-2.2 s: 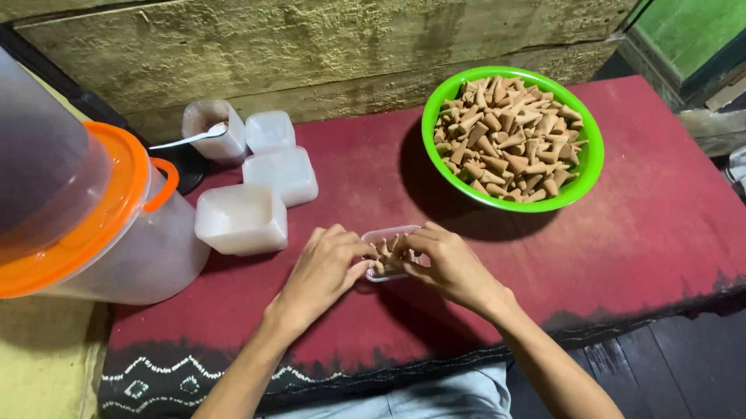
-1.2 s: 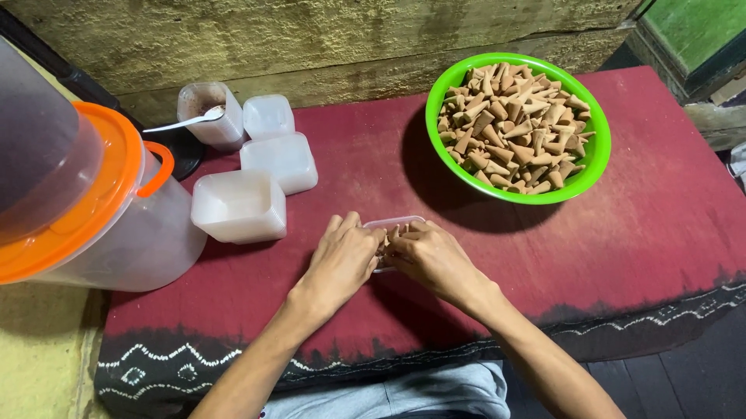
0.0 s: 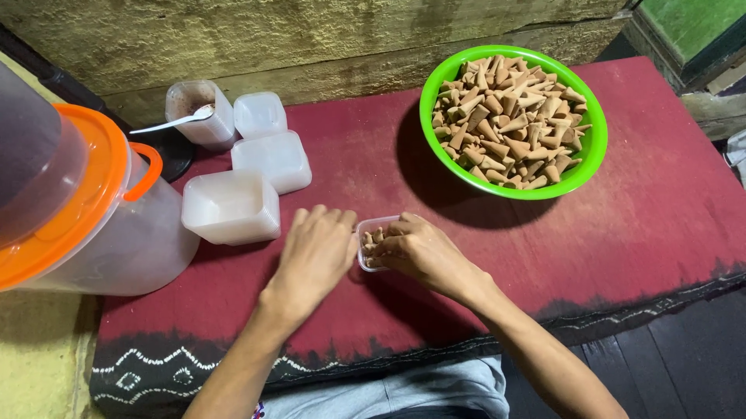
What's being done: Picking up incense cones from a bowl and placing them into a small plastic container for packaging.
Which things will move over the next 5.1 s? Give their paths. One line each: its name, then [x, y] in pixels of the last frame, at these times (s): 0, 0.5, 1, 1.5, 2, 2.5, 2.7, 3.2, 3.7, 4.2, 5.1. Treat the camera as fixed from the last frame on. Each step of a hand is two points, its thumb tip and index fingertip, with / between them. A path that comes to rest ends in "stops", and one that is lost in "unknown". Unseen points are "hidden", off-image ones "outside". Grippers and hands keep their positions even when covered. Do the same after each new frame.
left hand: [354, 238]/[350, 232] [352, 276]/[353, 249] [352, 277]/[350, 249] [355, 268]/[353, 252] [356, 262]/[354, 250] [357, 263]/[354, 252] [356, 264]/[354, 253] [359, 250]/[354, 243] [392, 202]/[391, 192] [478, 142]/[480, 123] [489, 127]/[489, 127]
right hand: [376, 265]/[385, 260] [369, 275]/[376, 269] [372, 270]/[377, 261] [390, 268]/[402, 261] [379, 272]/[382, 268] [380, 272]/[381, 269] [381, 273]/[381, 269] [394, 257]/[406, 251] [546, 170]/[550, 154] [516, 161]/[519, 135] [539, 152]/[554, 135]

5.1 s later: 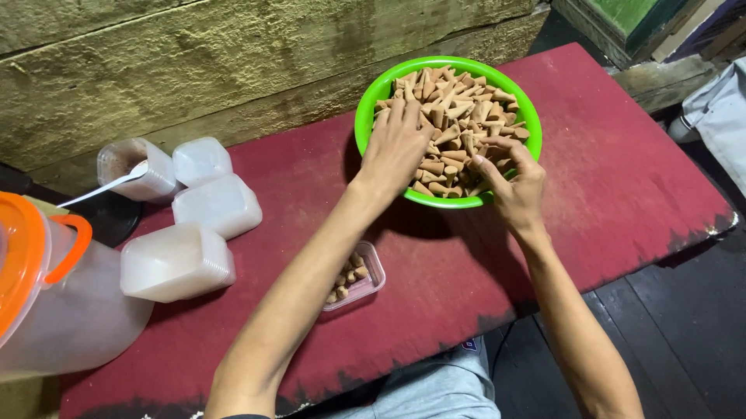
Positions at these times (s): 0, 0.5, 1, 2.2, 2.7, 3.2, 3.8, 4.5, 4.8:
tan incense cone: [480, 152] [469, 187] [370, 275] hidden [362, 278] [360, 284] stops
tan incense cone: hidden [408, 141] [340, 277] hidden [346, 288] stops
left hand: [422, 140]/[422, 140] [414, 158]/[411, 130] [341, 289]/[342, 279] [350, 286]/[346, 288] [338, 293]/[333, 290] [340, 291]/[334, 289] [332, 293]/[327, 284] [353, 204]/[361, 189] [393, 159]/[399, 152]
right hand: [471, 159]/[480, 140] [468, 189]/[471, 173] [366, 279]/[361, 274] [358, 291]/[368, 287] [359, 286]/[363, 278] [363, 277]/[369, 273] [364, 274]/[370, 273] [466, 169]/[467, 156] [445, 143]/[450, 125]

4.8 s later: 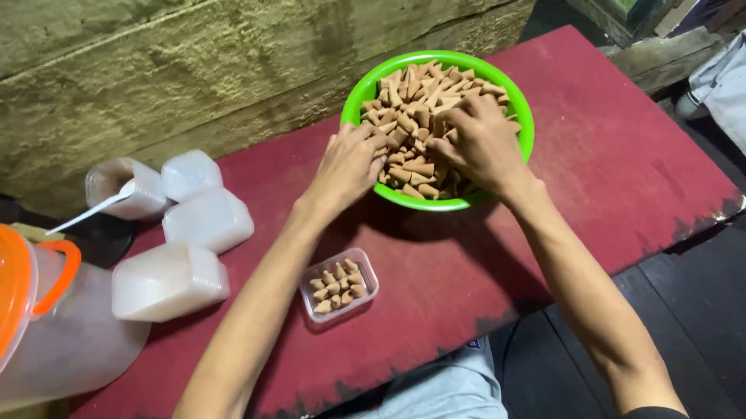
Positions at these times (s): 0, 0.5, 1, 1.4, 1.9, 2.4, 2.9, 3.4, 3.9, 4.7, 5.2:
tan incense cone: hidden hidden hidden hidden hidden [391, 138] [370, 149] [311, 237] [306, 281] [315, 287] [317, 286]
tan incense cone: hidden hidden hidden hidden hidden hidden [432, 106] [399, 205] [343, 269] hidden hidden
left hand: [382, 161]/[388, 153] [403, 144]/[399, 124] [405, 150]/[399, 123] [406, 160]/[408, 136] [419, 165]/[408, 155] [396, 157]/[386, 146] [372, 155]/[376, 129] [312, 246]/[315, 217] [307, 291]/[309, 270] [320, 295]/[312, 288] [321, 298]/[318, 281]
right hand: [435, 142]/[439, 123] [426, 153]/[427, 134] [464, 119]/[460, 100] [444, 127]/[440, 110] [440, 118]/[446, 115] [427, 132]/[419, 139] [425, 125]/[426, 101] [408, 206]/[391, 186] [344, 277]/[338, 263] [338, 281]/[346, 269] [335, 287]/[339, 274]

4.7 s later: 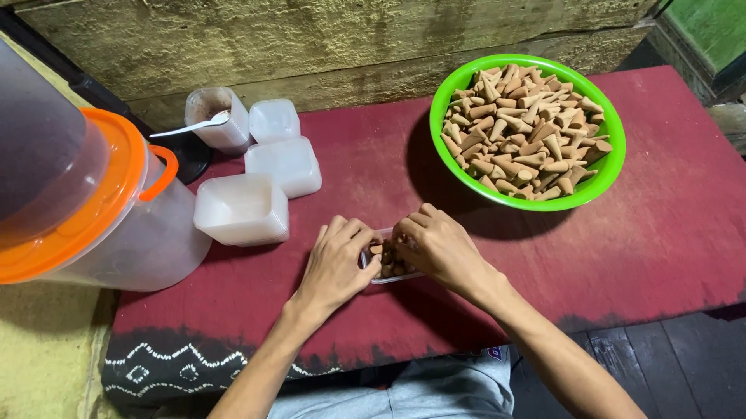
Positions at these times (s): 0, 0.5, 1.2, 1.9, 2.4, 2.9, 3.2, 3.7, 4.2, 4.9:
right hand: [397, 250]/[407, 240] [395, 254]/[402, 243] [392, 257]/[400, 248] [403, 257]/[401, 249] [398, 261]/[398, 251] [411, 257]/[411, 251] [402, 260]/[401, 251] [402, 262]/[396, 252] [400, 261]/[393, 251] [409, 256]/[405, 249]

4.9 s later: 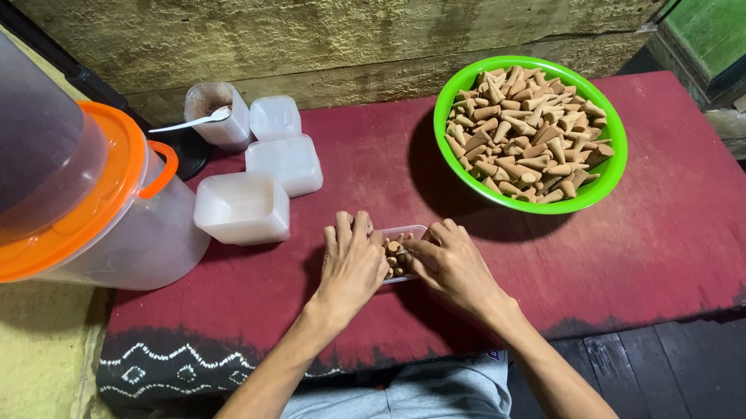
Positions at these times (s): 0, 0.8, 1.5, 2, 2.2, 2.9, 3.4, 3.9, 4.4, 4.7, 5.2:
left hand: [377, 258]/[372, 251] [369, 266]/[372, 257] [373, 270]/[378, 261] [372, 267]/[375, 252] [363, 261]/[371, 241] [428, 182]/[436, 161] [484, 175]/[491, 163] [484, 152]/[501, 138] [480, 160]/[487, 141] [473, 152]/[482, 134] [476, 156]/[482, 136]
right hand: [412, 258]/[407, 250] [402, 257]/[397, 252] [412, 255]/[408, 250] [407, 254]/[403, 250] [412, 252]/[410, 246] [524, 177]/[527, 163] [561, 170]/[562, 157] [543, 158]/[544, 136] [554, 170]/[555, 157] [573, 180]/[572, 169] [528, 197]/[535, 182]

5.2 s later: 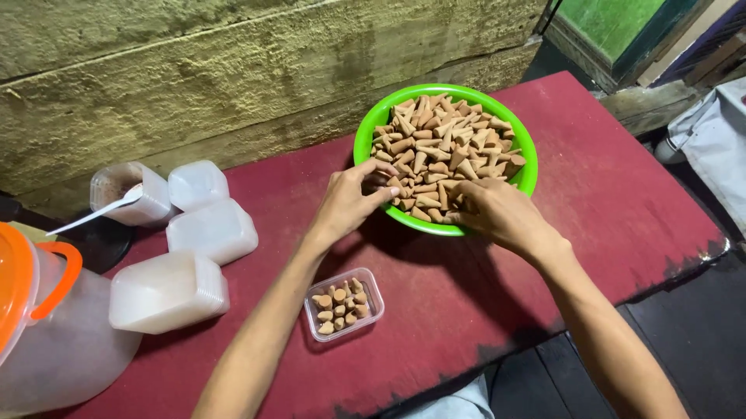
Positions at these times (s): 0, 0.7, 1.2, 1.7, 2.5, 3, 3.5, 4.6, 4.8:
left hand: [396, 193]/[397, 172] [396, 187]/[396, 167] [418, 172]/[419, 162] [415, 175]/[416, 161] [408, 167]/[408, 151] [405, 169]/[403, 153] [410, 180]/[412, 153] [418, 192]/[419, 168] [413, 189]/[415, 163]
right hand: [457, 219]/[460, 203] [480, 177]/[471, 157] [487, 185]/[485, 158] [480, 172]/[479, 164] [473, 177]/[475, 166] [480, 190]/[475, 168] [483, 172]/[486, 161] [481, 171]/[476, 157] [489, 171]/[477, 153]

